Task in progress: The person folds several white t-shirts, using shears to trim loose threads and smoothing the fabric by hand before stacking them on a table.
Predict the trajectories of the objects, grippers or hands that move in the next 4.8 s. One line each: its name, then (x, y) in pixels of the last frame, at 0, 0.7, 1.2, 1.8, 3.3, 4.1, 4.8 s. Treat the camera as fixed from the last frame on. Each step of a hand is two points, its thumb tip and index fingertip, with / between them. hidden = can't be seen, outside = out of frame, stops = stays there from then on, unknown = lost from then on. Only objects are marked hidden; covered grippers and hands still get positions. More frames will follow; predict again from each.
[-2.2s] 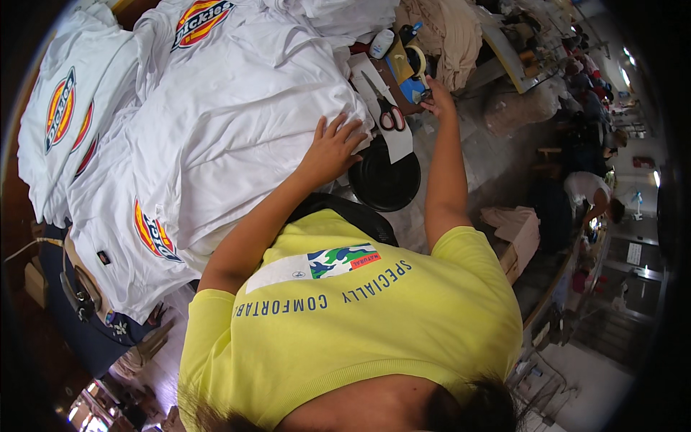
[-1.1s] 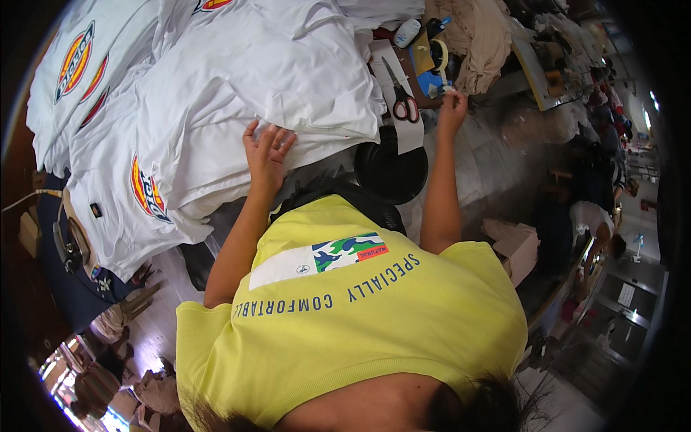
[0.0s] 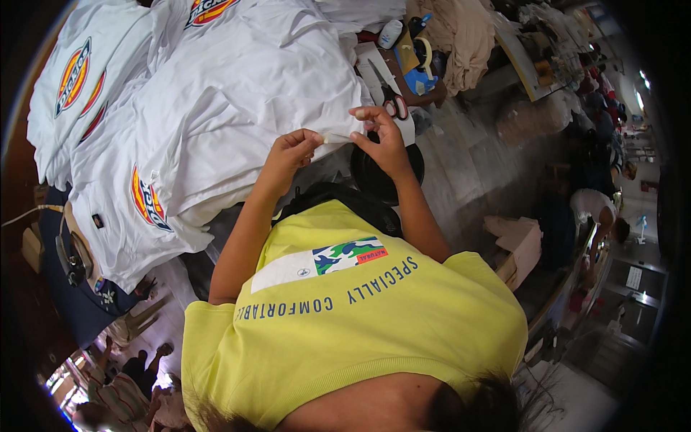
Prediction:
white logo t-shirt: (257, 113) (257, 113) (257, 113) (249, 112) (241, 110) (219, 113) (233, 88)
piece of masking tape: (337, 138) (433, 80) hidden hidden (334, 77) hidden hidden
left hand: (319, 137)/(321, 144) (290, 134)/(288, 126) (249, 120)/(257, 96) (274, 66)/(269, 76) (239, 104)/(230, 85) (195, 159)/(187, 156) (274, 135)/(262, 114)
right hand: (352, 137)/(357, 116) (418, 83)/(442, 77) (394, 94)/(429, 82) (350, 70)/(367, 45) (335, 82)/(340, 59) (246, 118)/(235, 118) (292, 93)/(288, 89)

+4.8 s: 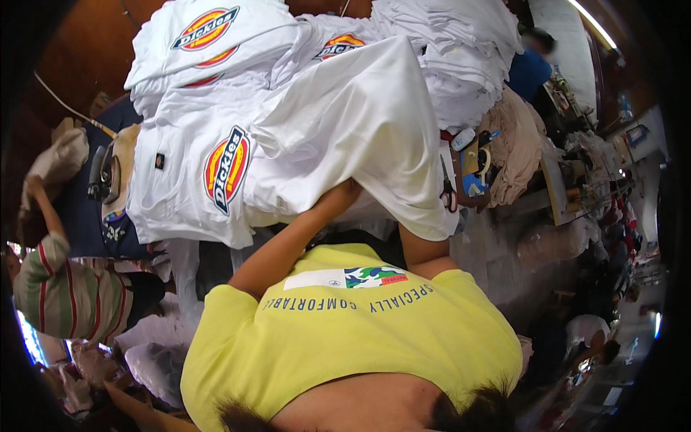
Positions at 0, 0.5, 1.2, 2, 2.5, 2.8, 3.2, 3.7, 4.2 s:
white logo t-shirt: (351, 130) (329, 167) (348, 196) (308, 168) (292, 45) (327, 216) (319, 179) (314, 280) (351, 263)
left hand: (360, 182)/(358, 161) (288, 173)/(282, 162) (299, 228)/(306, 218) (190, 43)/(205, 17) (93, 60)/(95, 38) (190, 233)/(204, 216) (239, 165)/(232, 169) (141, 146)/(138, 137) (400, 214)/(407, 181)
right hand: (379, 157)/(376, 152) (382, 165)/(382, 161) (377, 197)/(376, 190) (373, 38)/(360, 26) (562, 24)/(541, 8) (486, 208)/(473, 203) (395, 158)/(407, 155) (539, 255)/(551, 251) (431, 237)/(437, 232)

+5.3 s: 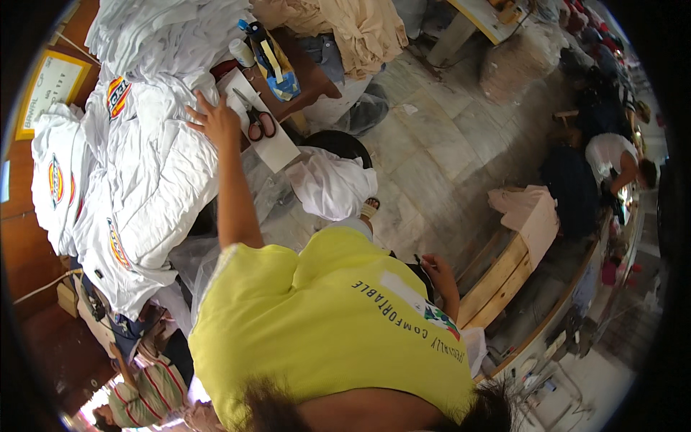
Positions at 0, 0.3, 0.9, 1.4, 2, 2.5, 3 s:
yellow snack packet: hidden (207, 100) (207, 100) (209, 96) (211, 101) (225, 101) (225, 101)
left hand: (224, 108)/(222, 95) (186, 113)/(174, 98) (176, 104)/(172, 95) (201, 94)/(198, 82) (219, 79)/(200, 81) (193, 106)/(183, 88) (162, 107)/(169, 87)
right hand: (423, 263)/(424, 258) (467, 235)/(468, 230) (457, 239)/(457, 233) (448, 208)/(449, 204) (436, 135)/(433, 137) (434, 119)/(432, 120) (421, 110)/(418, 110)

